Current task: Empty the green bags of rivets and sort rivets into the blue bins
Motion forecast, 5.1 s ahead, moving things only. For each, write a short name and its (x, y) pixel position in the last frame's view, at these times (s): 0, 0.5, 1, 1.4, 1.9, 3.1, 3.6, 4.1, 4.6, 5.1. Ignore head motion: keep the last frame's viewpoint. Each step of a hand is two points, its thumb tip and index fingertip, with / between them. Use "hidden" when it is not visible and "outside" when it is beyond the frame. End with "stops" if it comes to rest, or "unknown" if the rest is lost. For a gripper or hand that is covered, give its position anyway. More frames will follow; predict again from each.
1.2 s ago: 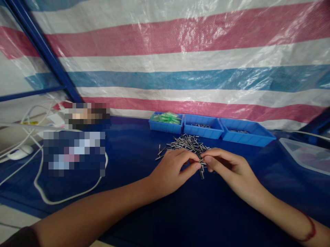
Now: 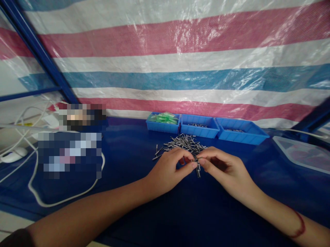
silver metal rivet: hidden hidden hidden hidden hidden (197, 158) (197, 160) (195, 160) (189, 158) (225, 124)
left hand: (196, 163)/(194, 165) (193, 161)/(189, 160) (195, 163)/(190, 158) (189, 167)/(195, 165) (190, 168)/(190, 168) (196, 165)/(198, 160) (196, 162)/(199, 168) (196, 163)/(194, 163) (193, 160)/(191, 158) (193, 162)/(193, 157)
right hand: (199, 162)/(197, 161) (197, 161)/(195, 161) (198, 157)/(196, 160) (243, 125)/(246, 131) (232, 131)/(236, 132) (201, 157)/(200, 160) (198, 163)/(196, 162) (198, 163)/(195, 161) (195, 164)/(192, 164) (227, 131)/(225, 137)

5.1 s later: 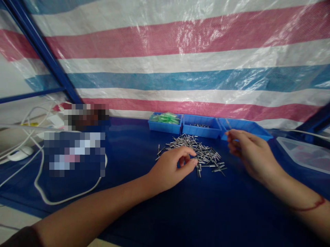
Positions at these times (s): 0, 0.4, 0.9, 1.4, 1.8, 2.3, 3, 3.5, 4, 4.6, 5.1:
silver metal rivet: hidden hidden (199, 180) (194, 177) (194, 177) (194, 177) (194, 177) (194, 177) (194, 177) (201, 175) (199, 173)
left hand: (196, 163)/(196, 157) (196, 174)/(202, 171) (199, 178)/(197, 177) (196, 163)/(196, 164) (196, 161)/(199, 160) (197, 161)/(199, 161) (197, 161)/(198, 162) (194, 158)/(197, 158) (198, 162)/(199, 163) (196, 174)/(195, 174) (195, 171)/(192, 171)
right hand: (230, 131)/(227, 137) (248, 121)/(243, 129) (220, 136)/(216, 145) (200, 165)/(197, 162) (200, 164)/(197, 162) (198, 166)/(192, 165) (197, 168)/(195, 171) (202, 162)/(201, 161) (209, 163)/(210, 165) (235, 128)/(235, 126) (212, 150)/(211, 150)

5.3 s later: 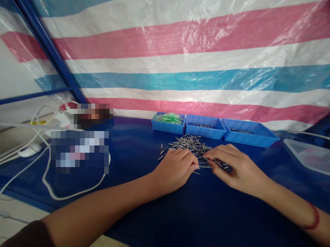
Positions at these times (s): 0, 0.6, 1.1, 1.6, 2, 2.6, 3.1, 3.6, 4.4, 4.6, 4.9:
silver metal rivet: (205, 158) (203, 162) (202, 159) (203, 160) (204, 157) (202, 160) (200, 158) (242, 132) hidden hidden hidden
silver metal rivet: (196, 173) (196, 173) (196, 174) (196, 174) (196, 174) (196, 174) (196, 174) (194, 174) (200, 159) (201, 161) (205, 161)
left hand: (198, 166)/(196, 167) (203, 168)/(203, 169) (201, 162)/(201, 164) (202, 163)/(203, 165) (200, 161)/(201, 161) (199, 159)/(201, 167) (201, 163)/(200, 160) (201, 178)/(198, 172) (199, 160)/(199, 165) (201, 162)/(200, 168) (203, 165)/(203, 165)
right hand: (211, 162)/(206, 160) (205, 165)/(205, 166) (207, 164)/(204, 161) (205, 163)/(203, 162) (208, 160)/(205, 159) (207, 164)/(205, 163) (207, 162)/(204, 161) (246, 129)/(246, 132) (203, 165)/(198, 163) (203, 166)/(198, 163) (206, 165)/(204, 163)

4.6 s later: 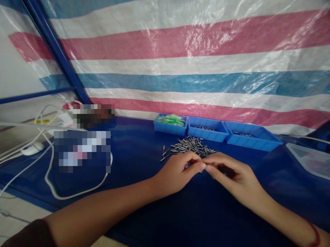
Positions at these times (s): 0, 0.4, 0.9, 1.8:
left hand: (204, 165)/(204, 170) (207, 168)/(207, 168) (206, 169)/(208, 170) (206, 165)/(201, 163)

